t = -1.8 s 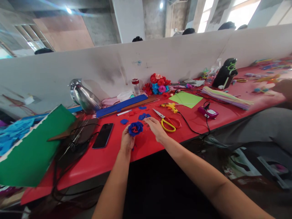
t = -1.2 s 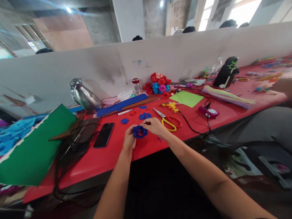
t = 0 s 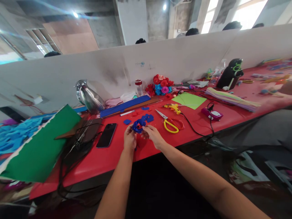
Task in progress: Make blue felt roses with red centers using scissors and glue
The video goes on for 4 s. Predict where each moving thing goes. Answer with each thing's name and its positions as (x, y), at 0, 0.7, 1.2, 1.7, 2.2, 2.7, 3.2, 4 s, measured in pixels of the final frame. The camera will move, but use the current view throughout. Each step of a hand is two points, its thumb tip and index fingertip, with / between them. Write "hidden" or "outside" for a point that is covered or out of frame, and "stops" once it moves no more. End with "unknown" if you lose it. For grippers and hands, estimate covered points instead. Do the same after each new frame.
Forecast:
right hand: (142, 127)/(142, 130) (143, 127)/(144, 131) (148, 141)/(145, 143) (151, 137)/(149, 140) (150, 129)/(149, 132) (144, 126)/(145, 130) (146, 127)/(146, 129) (149, 126)/(148, 126)

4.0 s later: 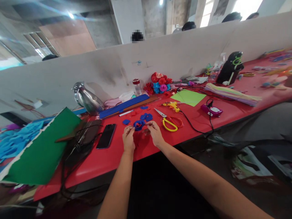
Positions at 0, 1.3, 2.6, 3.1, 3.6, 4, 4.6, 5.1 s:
blue felt rose with red center: (139, 125) (142, 126) (145, 124) (145, 125) (145, 128) stops
left hand: (135, 127)/(133, 128) (139, 128)/(138, 127) (141, 129)/(141, 129) (137, 127)/(139, 128) (140, 129)/(141, 131) (139, 129)/(139, 132) (137, 127)/(137, 128) (138, 128)/(137, 129)
right hand: (147, 126)/(147, 125) (143, 127)/(144, 126) (146, 126)/(147, 126) (145, 128)/(147, 127) (144, 128)/(146, 128) (142, 130)/(144, 129) (144, 128)/(146, 128) (145, 127)/(146, 127)

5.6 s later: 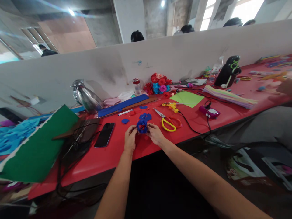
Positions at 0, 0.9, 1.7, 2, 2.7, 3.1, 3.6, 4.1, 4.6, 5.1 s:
blue felt rose with red center: (142, 127) (138, 127) (141, 128) (137, 126) (130, 125) (136, 125) (137, 125) (139, 126) (139, 126) (130, 126)
left hand: (139, 128)/(138, 129) (137, 127)/(137, 127) (139, 129)/(138, 127) (135, 127)/(135, 127) (130, 126)/(128, 127) (135, 126)/(134, 126) (137, 126)/(135, 125) (137, 126)/(136, 122) (138, 127)/(135, 122) (129, 127)/(127, 123)

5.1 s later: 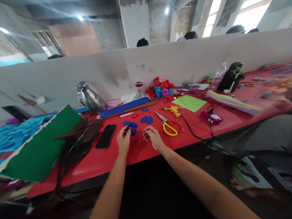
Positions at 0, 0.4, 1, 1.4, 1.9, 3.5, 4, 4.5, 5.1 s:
blue felt rose with red center: (132, 128) (125, 131) (123, 134) stops
blue felt petal: hidden hidden hidden hidden (148, 120) (148, 132) (149, 131) (151, 128) (147, 132)
left hand: (130, 129)/(129, 125) (122, 131)/(121, 127) (133, 136)/(135, 133) (142, 140)/(144, 141) (136, 138)/(139, 142) (140, 134)/(134, 129) unknown
right hand: (145, 131)/(145, 131) (144, 130)/(144, 132) (141, 136)/(140, 139) (144, 141)/(147, 143) (153, 122)/(151, 122) (149, 129)/(149, 131) (150, 129)/(151, 131) (153, 127)/(155, 128) (171, 109)/(172, 108)

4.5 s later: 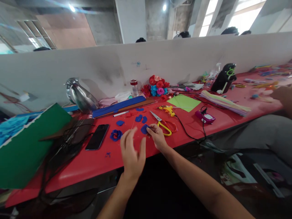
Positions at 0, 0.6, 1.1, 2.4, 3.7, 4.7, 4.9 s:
blue felt petal: (145, 130) (140, 133) (142, 135) (142, 135) (143, 136) (145, 129) (144, 130)
yellow hot glue gun: (167, 109) (167, 107) hidden (155, 128) (158, 113) stops
right hand: (146, 128)/(148, 129) (166, 109)/(166, 109) unknown

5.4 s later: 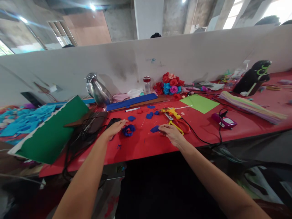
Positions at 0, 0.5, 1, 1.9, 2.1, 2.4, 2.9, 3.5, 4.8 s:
blue felt rose with red center: (129, 130) (129, 130) (129, 130) (136, 131) (137, 132) (138, 133) stops
blue felt petal: (155, 129) (152, 128) (152, 128) (150, 125) (150, 125) (149, 126) (147, 127) (146, 129) (141, 131)
left hand: (127, 120)/(130, 122) (131, 124)/(132, 125) (135, 127)/(133, 126) (134, 131)/(133, 129) (136, 132)/(135, 130) (137, 134)/(135, 129) (138, 135)/(135, 130) stops
right hand: (158, 128)/(159, 129) (156, 126)/(156, 127) (155, 126)/(156, 127) (154, 125)/(155, 125) (153, 125)/(154, 126) (153, 126)/(153, 126) (150, 128)/(150, 127) (149, 130)/(148, 129) (148, 132)/(144, 131)

